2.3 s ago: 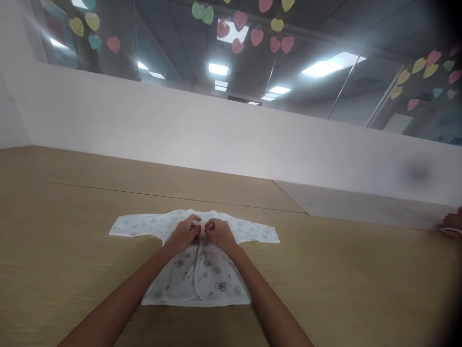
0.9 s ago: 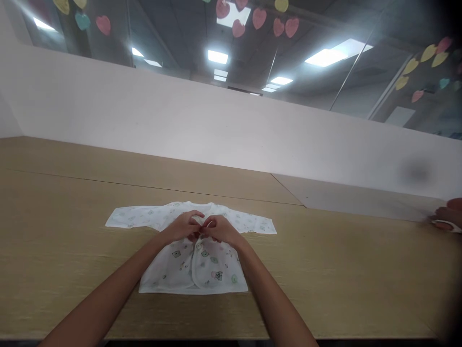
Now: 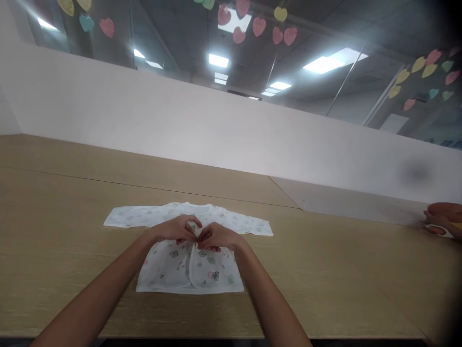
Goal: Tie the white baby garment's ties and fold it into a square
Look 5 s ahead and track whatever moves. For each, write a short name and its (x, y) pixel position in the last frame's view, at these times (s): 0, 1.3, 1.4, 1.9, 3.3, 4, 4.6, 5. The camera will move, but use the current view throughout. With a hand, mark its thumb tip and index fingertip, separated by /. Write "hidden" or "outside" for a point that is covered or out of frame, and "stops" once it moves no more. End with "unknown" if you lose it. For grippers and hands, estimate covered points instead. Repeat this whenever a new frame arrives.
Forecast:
left hand: (196, 240)/(202, 230) (195, 215)/(198, 213) (196, 216)/(198, 213) (195, 216)/(197, 216) (200, 212)/(199, 215) (195, 213)/(197, 214) stops
right hand: (199, 249)/(200, 249) (208, 212)/(207, 214) (208, 212)/(208, 214) (208, 211)/(211, 213) (200, 217)/(200, 217) stops

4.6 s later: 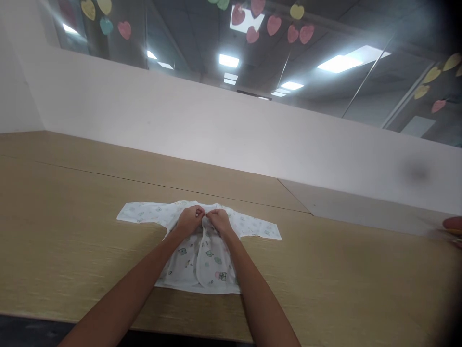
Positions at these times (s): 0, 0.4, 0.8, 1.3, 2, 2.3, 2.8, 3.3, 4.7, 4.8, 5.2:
left hand: (203, 213)/(205, 213) (200, 212)/(203, 212) (197, 221)/(197, 228) (197, 221)/(206, 227) (203, 227)/(207, 227) (203, 225)/(207, 224) (205, 223)/(205, 220) (203, 226)/(204, 220) (204, 244)/(201, 230) stops
right hand: (208, 214)/(207, 217) (210, 214)/(208, 215) (203, 222)/(210, 232) (205, 232)/(211, 235) (211, 229)/(211, 232) (210, 229)/(209, 231) (207, 229)/(206, 231) (208, 228)/(212, 231) (210, 246)/(213, 247) (209, 246)/(212, 247) (208, 247)/(206, 245)

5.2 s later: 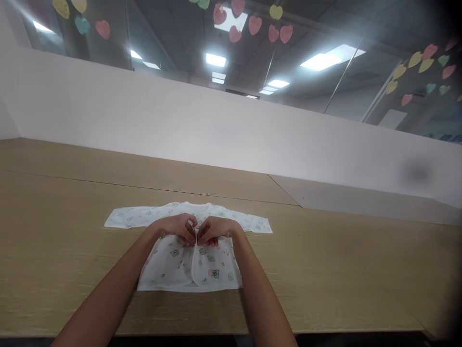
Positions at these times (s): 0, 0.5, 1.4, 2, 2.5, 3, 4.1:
white patterned baby garment: (192, 244) (192, 244) (192, 243) (194, 241) (192, 242) (189, 242) (193, 224)
left hand: (194, 243)/(194, 227) (195, 243)/(195, 230) (198, 230)/(193, 229) (195, 216)/(193, 218) (171, 205)/(171, 206) (143, 203)/(136, 207) unknown
right hand: (199, 246)/(198, 244) (198, 247)/(200, 246) (197, 248)/(205, 244) (193, 280)/(196, 280) (232, 220)/(232, 224) (254, 221)/(252, 220) (270, 219)/(270, 229)

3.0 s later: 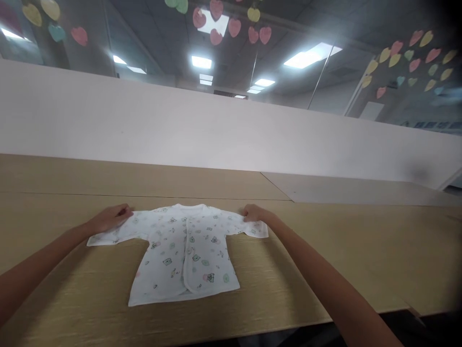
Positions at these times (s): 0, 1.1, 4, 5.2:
white patterned baby garment: (184, 248) (188, 229) stops
right hand: (247, 220)/(246, 219) (263, 217)/(264, 226) (216, 251)/(206, 248) unknown

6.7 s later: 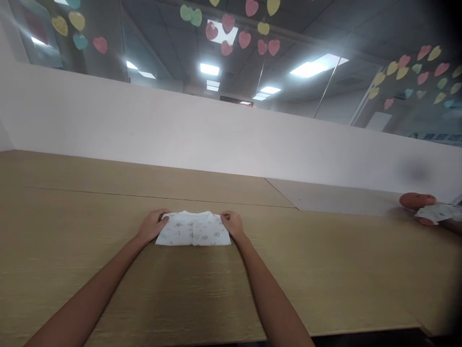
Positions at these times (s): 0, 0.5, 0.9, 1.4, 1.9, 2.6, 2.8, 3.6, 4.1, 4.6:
white patterned baby garment: (193, 229) (194, 230) (193, 230) (193, 229) (210, 170) (191, 259) (189, 260) (191, 250) stops
left hand: (168, 216)/(171, 213) (165, 210)/(169, 212) (164, 209)/(170, 215) (168, 214)/(169, 213) (150, 128)/(149, 125) (137, 222)/(126, 226) (128, 215)/(122, 217) (194, 221)/(194, 222) stops
right hand: (223, 216)/(220, 215) (223, 213)/(220, 214) (225, 211)/(221, 215) (221, 215)/(221, 215) (276, 143)/(273, 149) (242, 229)/(253, 226) (254, 233)/(262, 229) (199, 220)/(198, 222) stops

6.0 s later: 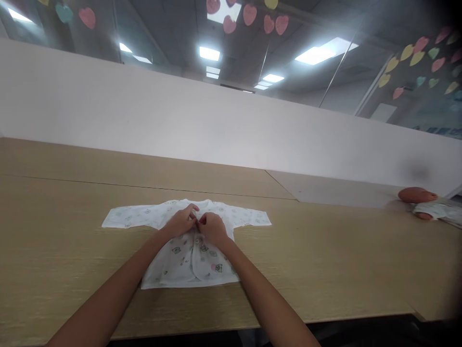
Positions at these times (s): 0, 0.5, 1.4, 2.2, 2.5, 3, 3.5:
left hand: (194, 219)/(199, 212) (196, 216)/(199, 208) (202, 214)/(200, 207) (196, 239)/(203, 224) (195, 238)/(202, 224) (196, 237)/(202, 224) (198, 234)/(203, 222)
right hand: (201, 222)/(200, 224) (203, 221)/(199, 222) (204, 216)/(204, 212) (198, 243)/(204, 243) stops

